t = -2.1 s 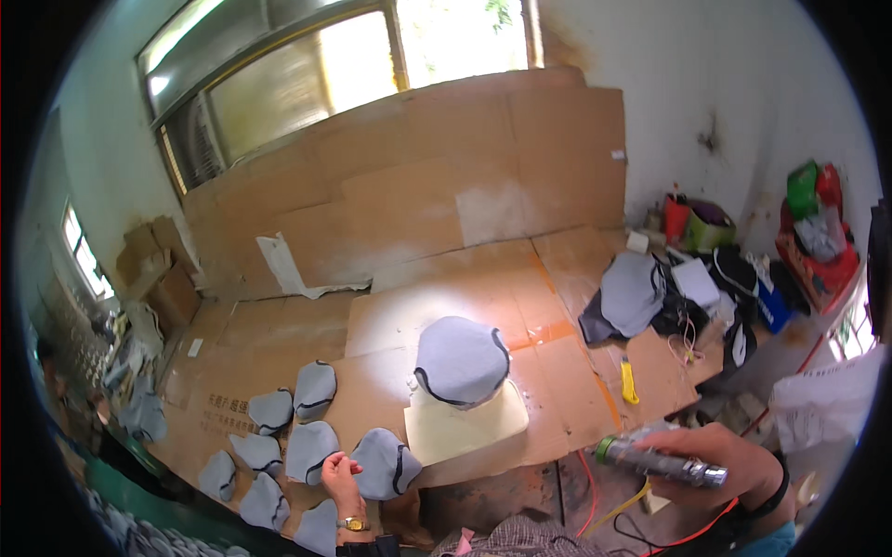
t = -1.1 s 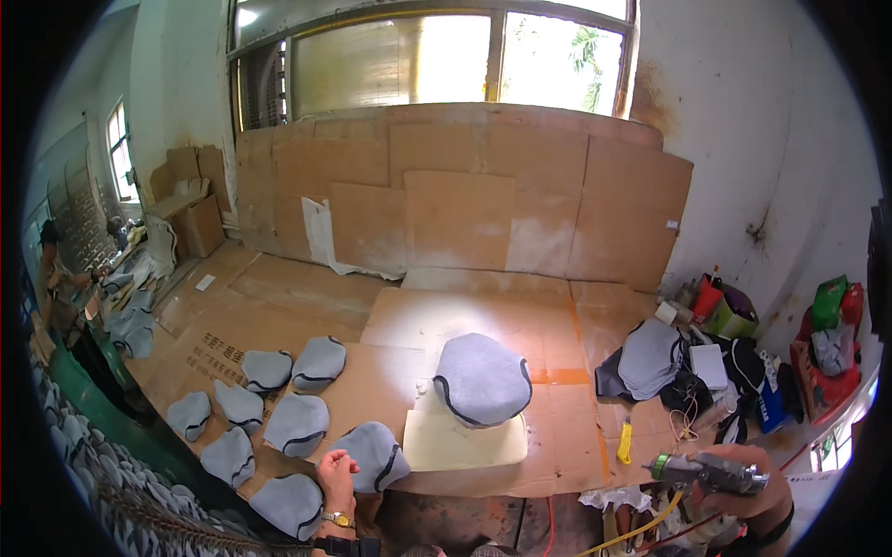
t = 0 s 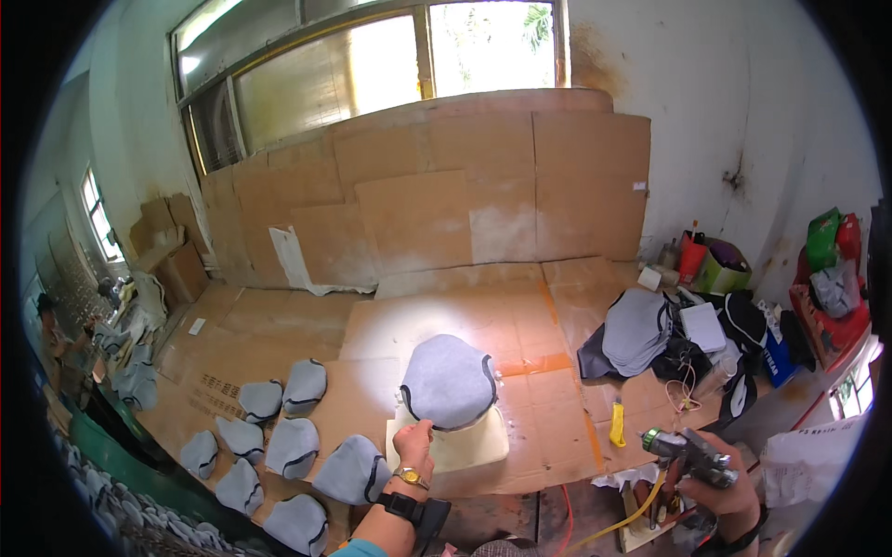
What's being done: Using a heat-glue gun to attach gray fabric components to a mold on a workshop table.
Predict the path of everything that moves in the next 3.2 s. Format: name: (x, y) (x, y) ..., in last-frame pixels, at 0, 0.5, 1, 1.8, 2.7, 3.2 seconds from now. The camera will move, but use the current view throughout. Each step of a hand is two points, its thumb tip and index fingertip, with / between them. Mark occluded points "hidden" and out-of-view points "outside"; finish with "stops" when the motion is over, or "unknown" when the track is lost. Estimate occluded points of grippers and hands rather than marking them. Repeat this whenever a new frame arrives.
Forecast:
metal glue spray gun: (690, 454) (658, 505) outside (595, 434) (680, 507) (617, 494)
gray fabric piece with black trim: (449, 380) (375, 390) (264, 426) (269, 438) (336, 413) (299, 421)
left hand: (431, 421)/(427, 424) (320, 402)/(321, 409) (235, 436)/(241, 440) (230, 451)/(235, 455) (255, 401)/(258, 418) (251, 420)/(254, 439)
right hand: (679, 490)/(682, 438) (644, 535)/(650, 488) outside/(477, 540) (592, 463)/(581, 415) (675, 533)/(673, 490) (607, 532)/(600, 483)

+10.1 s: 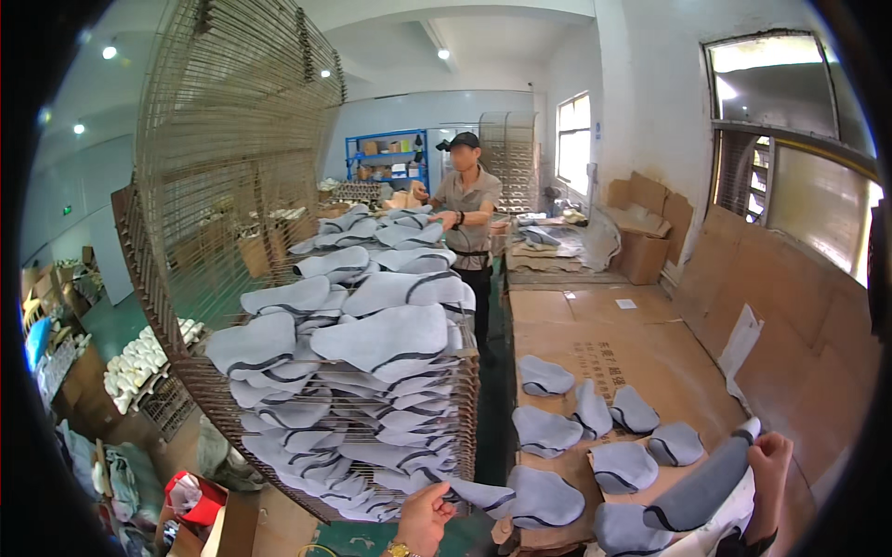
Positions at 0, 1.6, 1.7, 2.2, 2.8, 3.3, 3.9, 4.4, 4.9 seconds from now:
gray fabric piece with black trim: (474, 493) (236, 462) (228, 452) (204, 337) (241, 282) (251, 326) stops
gray fabric piece with black trim: (704, 486) (608, 257) (602, 248) (538, 165) (332, 247) (318, 295) stops
gray fabric piece with black trim: (545, 497) (545, 497) (545, 497) (545, 497) (545, 497) (545, 497) (541, 499) (540, 331) (371, 293)
left hand: (446, 486)/(436, 497) (153, 469)/(165, 485) (142, 448)/(153, 465) (101, 305)/(107, 326) (217, 286)/(217, 289) (224, 377)/(221, 383) (293, 436)/(285, 429) (307, 451)/(299, 443) (286, 482)/(282, 480)
right hand: (758, 453)/(760, 451) (649, 147)/(659, 157) (638, 138)/(649, 148) (520, 38)/(525, 41) (336, 214)/(344, 211) (523, 356)/(515, 349) (554, 522)/(556, 524) (553, 306)/(554, 296) (452, 281)/(451, 283)

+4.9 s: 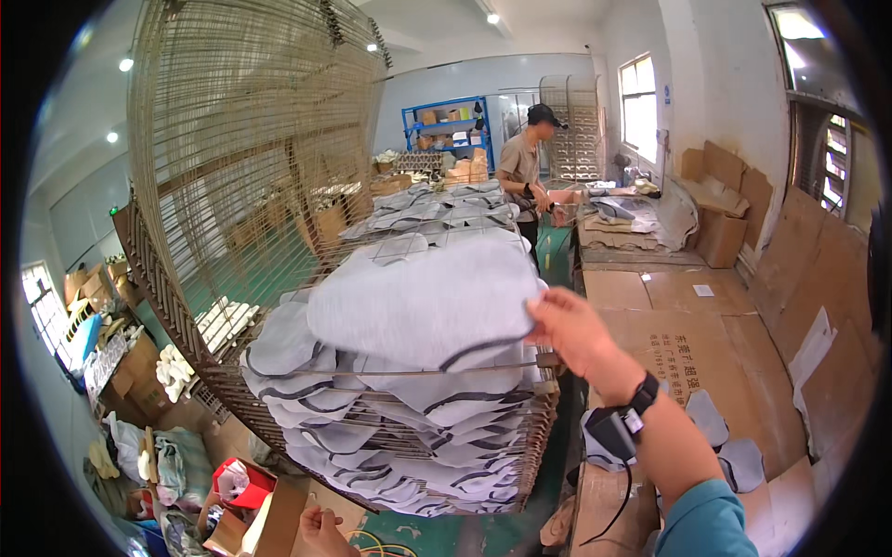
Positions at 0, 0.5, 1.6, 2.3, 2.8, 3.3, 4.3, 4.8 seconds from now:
gray fabric piece with black trim: (425, 306) (441, 344) stops
gray fabric piece with black trim: (699, 526) (699, 526) (705, 343) (547, 286) (485, 265) stops
gray fabric piece with black trim: (613, 440) (613, 440) (613, 440) (613, 440) (607, 445) (609, 444) (470, 202) (465, 231)
left hand: (326, 510)/(322, 506) (436, 481)/(431, 473) (475, 507)/(469, 503) (395, 528)/(394, 523) (436, 490)/(432, 487) (414, 504)/(410, 502) (361, 545)/(359, 546) (367, 541)/(368, 542)
right hand: (532, 298)/(528, 296) (700, 488)/(698, 476) (722, 322)/(727, 295) (598, 320)/(598, 316) (629, 464)/(630, 463) (628, 450)/(633, 446) (522, 193)/(521, 191) (615, 357)/(614, 361)

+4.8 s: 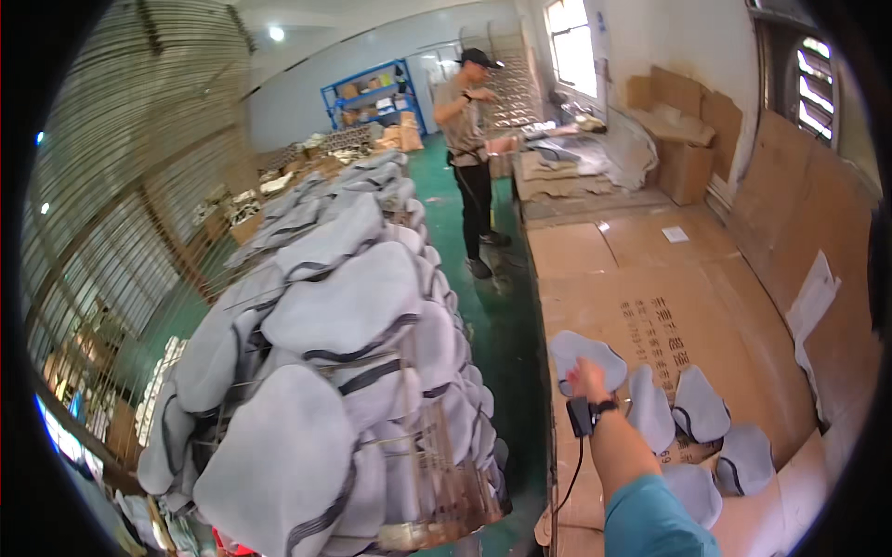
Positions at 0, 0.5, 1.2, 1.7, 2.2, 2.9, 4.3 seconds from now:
gray fabric piece with black trim: (587, 361) (588, 364) (564, 113) (210, 180) hidden hidden hidden
right hand: (578, 355)/(577, 359) (599, 388)/(599, 392) (589, 37)/(569, 22) (196, 134)/(211, 119) (206, 61)/(233, 65) unknown

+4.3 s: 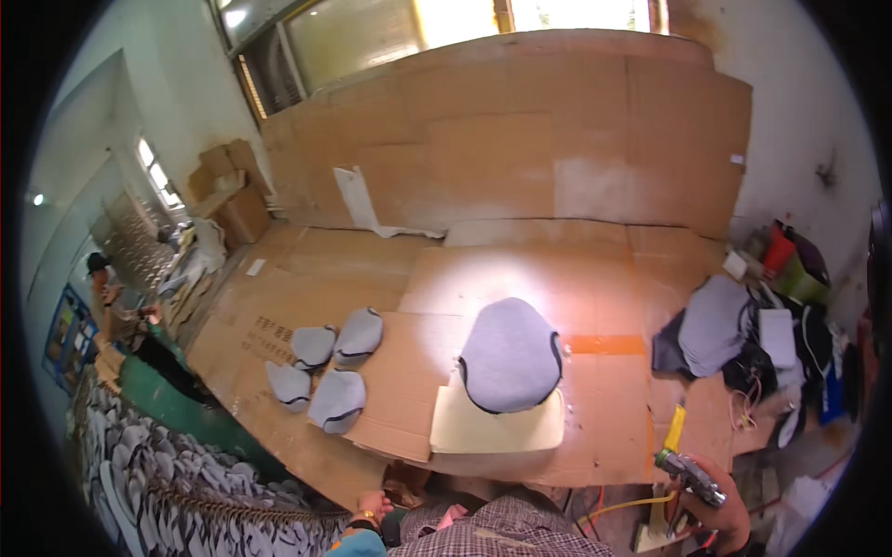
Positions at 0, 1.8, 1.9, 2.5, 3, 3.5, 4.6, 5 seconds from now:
metal glue spray gun: (691, 476) (694, 497) (692, 502) outside (617, 501) (669, 486) (649, 518) (686, 523)
left hand: (382, 494)/(386, 497) (464, 417)/(455, 402) (465, 414)/(456, 400) (421, 386)/(417, 379) (366, 424)/(365, 422) (376, 428)/(376, 426) (361, 447)/(361, 447) (387, 437)/(387, 435)
right hand: (679, 503)/(687, 464) (693, 529)/(711, 485) (693, 534)/(711, 490) outside (546, 555)/(561, 504) (614, 543)/(635, 489) outside/(563, 513) outside/(635, 530)

